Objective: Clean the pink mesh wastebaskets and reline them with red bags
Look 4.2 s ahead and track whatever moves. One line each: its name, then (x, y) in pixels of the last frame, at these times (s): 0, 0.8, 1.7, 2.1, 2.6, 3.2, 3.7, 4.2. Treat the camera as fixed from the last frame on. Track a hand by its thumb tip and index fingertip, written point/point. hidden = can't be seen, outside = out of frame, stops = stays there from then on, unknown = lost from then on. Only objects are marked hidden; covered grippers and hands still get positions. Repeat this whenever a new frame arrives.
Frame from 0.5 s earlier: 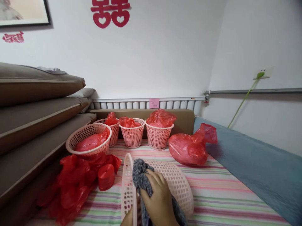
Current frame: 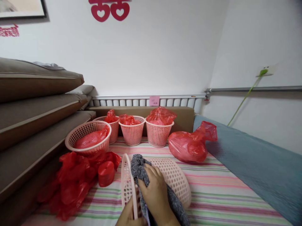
pink mesh wastebasket: (155, 188) (151, 186) (153, 188) (155, 193) (156, 194) (148, 176) (144, 180) (144, 180)
grey cleaning cloth: (152, 190) (148, 188) (149, 187) (152, 194) (152, 190) (150, 185) (142, 187) (143, 184)
left hand: (149, 217)/(149, 188) (139, 225)/(145, 199) (143, 201)/(149, 197) (143, 214)/(144, 184) (139, 197)/(148, 200) (140, 211)/(143, 178) (135, 219)/(135, 191) (134, 206)/(134, 181)
right hand: (144, 178)/(142, 167) (141, 179)/(138, 169) (139, 170)/(137, 163) (148, 192)/(143, 178) (141, 173)/(138, 165) (145, 184)/(141, 171) (137, 181)/(133, 169) (138, 182)/(134, 170)

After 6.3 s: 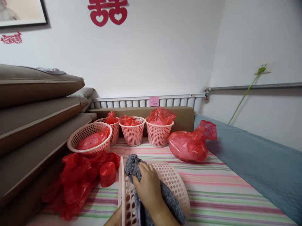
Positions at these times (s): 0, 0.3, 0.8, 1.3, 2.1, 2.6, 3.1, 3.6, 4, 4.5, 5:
pink mesh wastebasket: (153, 193) (155, 198) (149, 186) (150, 188) (155, 193) (151, 190) (155, 191) (151, 187) (154, 190) (152, 184) (153, 188)
grey cleaning cloth: (149, 190) (150, 197) (146, 187) (149, 196) (159, 193) (157, 186) (161, 191) (158, 185) (159, 185) (156, 188) (157, 181)
left hand: (135, 219)/(140, 196) (136, 221)/(140, 188) (139, 223)/(144, 197) (138, 206)/(139, 178) (139, 196)/(141, 171) (139, 218)/(141, 187) (141, 193)/(142, 170) (138, 212)/(137, 178) (141, 198)/(140, 174) (141, 201)/(138, 179) (141, 200)/(140, 180)
right hand: (137, 174)/(135, 168) (145, 196)/(138, 181) (139, 174)/(136, 165) (145, 190)/(140, 177) (151, 184)/(148, 173) (144, 165)/(144, 160) (151, 178)/(150, 169) (145, 163)/(145, 159) (146, 165)/(146, 160) (149, 174)/(147, 164) (144, 161)/(145, 157)

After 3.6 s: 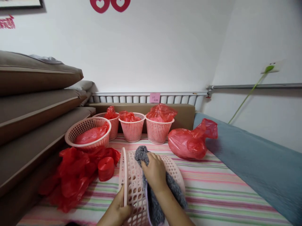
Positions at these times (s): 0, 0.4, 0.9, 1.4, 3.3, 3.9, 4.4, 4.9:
pink mesh wastebasket: (151, 185) (153, 188) (151, 182) (152, 185) (148, 186) (149, 181) (145, 175) (148, 182)
grey cleaning cloth: (157, 182) (158, 182) (155, 185) (156, 179) (153, 180) (155, 184) (151, 166) (154, 183)
left hand: (137, 209)/(136, 175) (139, 196)/(139, 171) (139, 199)/(137, 175) (140, 197)/(139, 177) (130, 208)/(130, 180) (139, 185)/(138, 166) (136, 195)/(134, 173) (136, 174)/(134, 161)
right hand: (144, 160)/(145, 156) (145, 162)/(146, 157) (148, 171)/(146, 161) (144, 158)/(144, 154) (140, 161)/(140, 157) (149, 173)/(147, 158) (140, 152)/(140, 142) (147, 172)/(144, 157)

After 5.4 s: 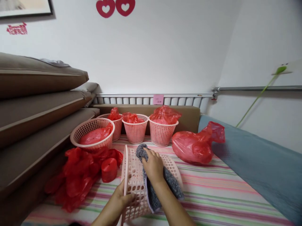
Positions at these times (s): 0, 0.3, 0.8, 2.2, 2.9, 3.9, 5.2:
pink mesh wastebasket: (150, 181) (150, 184) (150, 188) (154, 192) (152, 181) (152, 185) (155, 192)
grey cleaning cloth: (157, 176) (158, 183) (157, 182) (165, 188) (160, 183) (162, 181) (165, 187)
left hand: (138, 192)/(135, 173) (138, 169)/(137, 159) (135, 188)/(135, 169) (141, 183)/(139, 169) (140, 201)/(136, 177) (140, 212)/(141, 190) (140, 180)/(139, 169)
right hand: (145, 157)/(144, 147) (148, 167)/(145, 156) (145, 159)/(144, 150) (153, 167)/(151, 157) (151, 166)/(149, 155) (151, 160)/(149, 151) (154, 169)/(152, 158)

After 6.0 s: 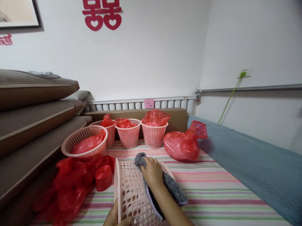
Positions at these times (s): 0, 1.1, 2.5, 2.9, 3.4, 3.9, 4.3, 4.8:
pink mesh wastebasket: hidden (146, 189) (146, 196) (142, 192) (143, 192) (142, 192) (144, 197) (141, 194)
grey cleaning cloth: (158, 181) (159, 185) (157, 196) (155, 187) (157, 194) (162, 187) (164, 197) (159, 190)
right hand: (144, 165)/(143, 158) (147, 166)/(145, 158) (148, 187)/(143, 173) (143, 168)/(141, 159) (149, 181)/(145, 169) (152, 167)/(151, 160) (156, 185)/(152, 172) (146, 171)/(144, 162)

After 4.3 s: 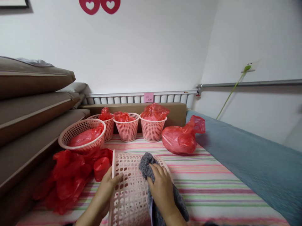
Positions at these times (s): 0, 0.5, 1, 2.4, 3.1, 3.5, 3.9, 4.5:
pink mesh wastebasket: (140, 188) (137, 185) (137, 186) (138, 181) (137, 186) (134, 175) (135, 177) (137, 179)
grey cleaning cloth: (160, 188) (155, 181) (155, 184) (154, 182) (153, 182) (151, 175) (151, 173) (152, 183)
left hand: (126, 174)/(124, 165) (122, 191)/(116, 177) (124, 172)/(124, 164) (122, 186)/(118, 169) (122, 169)/(124, 163) (125, 189)/(123, 172) unknown
right hand: (152, 176)/(149, 165) (142, 163)/(141, 155) (146, 172)/(144, 162) (144, 167)/(143, 158) (142, 168)/(140, 158) (142, 160)/(142, 152) (139, 155)/(139, 149) (145, 174)/(141, 162)

